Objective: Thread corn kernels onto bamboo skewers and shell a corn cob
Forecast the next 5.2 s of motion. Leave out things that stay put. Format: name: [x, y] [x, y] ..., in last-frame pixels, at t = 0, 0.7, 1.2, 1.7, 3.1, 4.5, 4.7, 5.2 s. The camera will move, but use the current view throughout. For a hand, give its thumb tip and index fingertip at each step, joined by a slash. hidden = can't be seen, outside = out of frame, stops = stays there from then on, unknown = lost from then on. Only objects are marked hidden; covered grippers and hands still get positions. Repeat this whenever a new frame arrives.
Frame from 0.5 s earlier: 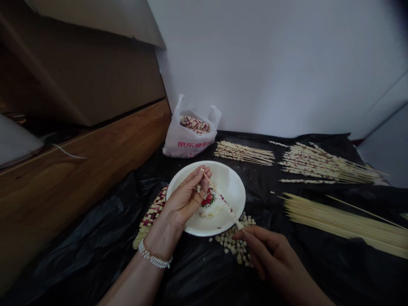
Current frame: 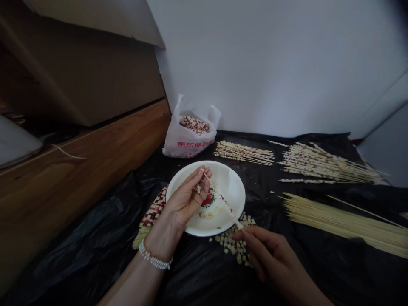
bamboo skewer threaded with corn kernels: [230, 211] [229, 212] [229, 213] [230, 213] [231, 214] [241, 211] stops
right hand: [242, 232]/[231, 244] [241, 234]/[233, 249] [241, 235]/[233, 250] [241, 234]/[233, 250] [242, 235]/[233, 250] [248, 227]/[235, 233] stops

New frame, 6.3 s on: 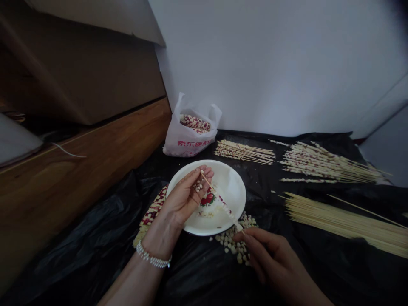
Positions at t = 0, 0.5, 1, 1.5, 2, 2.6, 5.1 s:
bamboo skewer threaded with corn kernels: [230, 212] [230, 212] [230, 215] [232, 214] [231, 213] [234, 213] [235, 198]
left hand: [201, 172]/[204, 165] [201, 173]/[202, 165] [202, 174]/[204, 168] [199, 170]/[205, 166] [202, 172]/[203, 169] [211, 177]/[214, 174] [217, 191]/[222, 193]
right hand: [241, 233]/[233, 248] [242, 234]/[233, 249] [240, 236]/[232, 250] [242, 234]/[232, 248] [242, 235]/[234, 250] [245, 236]/[233, 246] [238, 226]/[228, 217]

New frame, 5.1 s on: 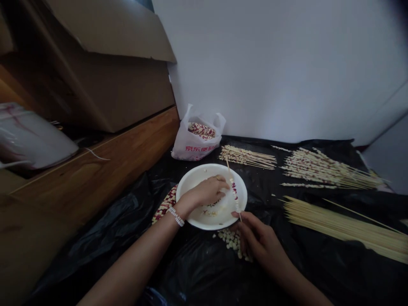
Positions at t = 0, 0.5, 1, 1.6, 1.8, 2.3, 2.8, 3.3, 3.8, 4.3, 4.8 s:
bamboo skewer threaded with corn kernels: [237, 199] [236, 198] [236, 199] [237, 198] [240, 196] [241, 198] [241, 198] [243, 196] [251, 196] [241, 209] [236, 211]
handful of corn kernels: hidden [198, 202] [198, 202] [198, 207] [204, 214] [217, 225] [210, 198] [205, 177] [209, 186] [206, 188] [203, 187]
left hand: [220, 192]/[225, 194] [204, 173]/[211, 174] [219, 189]/[223, 189] [207, 191]/[203, 193] [216, 202]/[210, 204] [230, 240]/[220, 228] [228, 220]/[215, 230] [210, 165]/[207, 176] [209, 178]/[218, 173] [209, 177]/[213, 171] [207, 175]/[209, 168]
right hand: [239, 223]/[231, 216] [239, 223]/[230, 216] [239, 222]/[230, 216] [239, 222]/[231, 217] [240, 219]/[233, 217] [240, 219]/[234, 220] [240, 219]/[235, 221] [241, 220]/[235, 214] [254, 219]/[244, 217] [248, 229]/[240, 236] [245, 231]/[240, 244]

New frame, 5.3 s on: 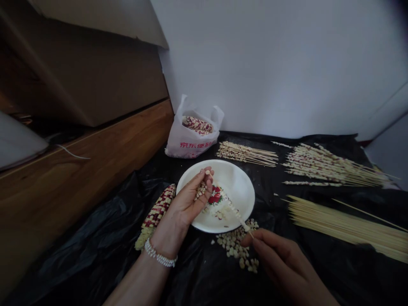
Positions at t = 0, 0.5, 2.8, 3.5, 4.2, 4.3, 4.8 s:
left hand: [206, 174]/[209, 168] [204, 175]/[204, 168] [208, 189]/[206, 168] [205, 178]/[206, 169] [205, 178]/[203, 167] [205, 178]/[203, 167] [203, 175]/[204, 169]

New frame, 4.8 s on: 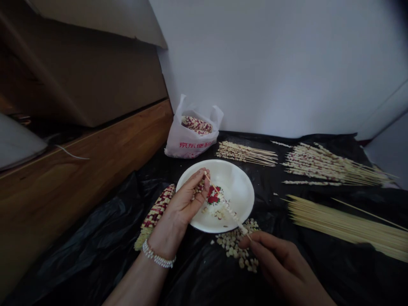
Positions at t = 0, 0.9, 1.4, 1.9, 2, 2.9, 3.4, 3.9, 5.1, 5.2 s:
left hand: [203, 175]/[203, 169] [202, 176]/[200, 165] [204, 176]/[201, 166] [202, 175]/[202, 167] [202, 175]/[202, 167] [204, 179]/[202, 168] [206, 177]/[207, 169] [209, 177]/[209, 171] [207, 179]/[213, 171] [206, 177]/[214, 170]
right hand: [246, 243]/[239, 254] [247, 244]/[237, 252] [250, 242]/[239, 249] [250, 244]/[239, 253] [250, 244]/[240, 252] [250, 245]/[235, 245] [249, 247]/[234, 246] [248, 248]/[234, 248] [253, 244]/[237, 236] [253, 243]/[237, 236]

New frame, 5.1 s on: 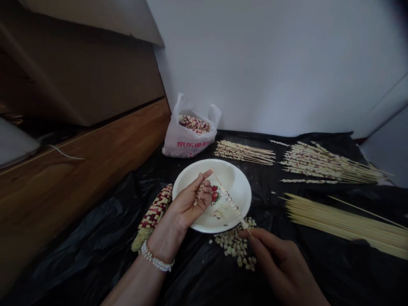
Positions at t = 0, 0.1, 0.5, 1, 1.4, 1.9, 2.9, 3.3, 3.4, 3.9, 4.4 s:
bamboo skewer threaded with corn kernels: [238, 213] [238, 213] [237, 214] [232, 219] [232, 218] [232, 218] [233, 218] [234, 219] [234, 220] [237, 215] [240, 212]
handful of corn kernels: [200, 194] [200, 194] [200, 190] [196, 191] [196, 191] [196, 191] [197, 190] [197, 191] [197, 191] [207, 200] [204, 190]
left hand: [205, 178]/[211, 170] [203, 176]/[212, 170] [205, 179]/[210, 170] [200, 175]/[203, 165] [200, 173]/[202, 167] [201, 174]/[203, 168] [204, 175]/[206, 169] [206, 176]/[206, 170] [207, 177]/[207, 170] [219, 187]/[219, 177] [207, 183]/[213, 170]
right hand: [251, 242]/[235, 235] [251, 242]/[235, 235] [249, 242]/[235, 238] [245, 242]/[234, 250] [245, 242]/[234, 251] [244, 243]/[235, 253] [245, 243]/[235, 253] [247, 244]/[232, 250] [246, 244]/[231, 246] [249, 242]/[233, 236] [252, 240]/[235, 234]

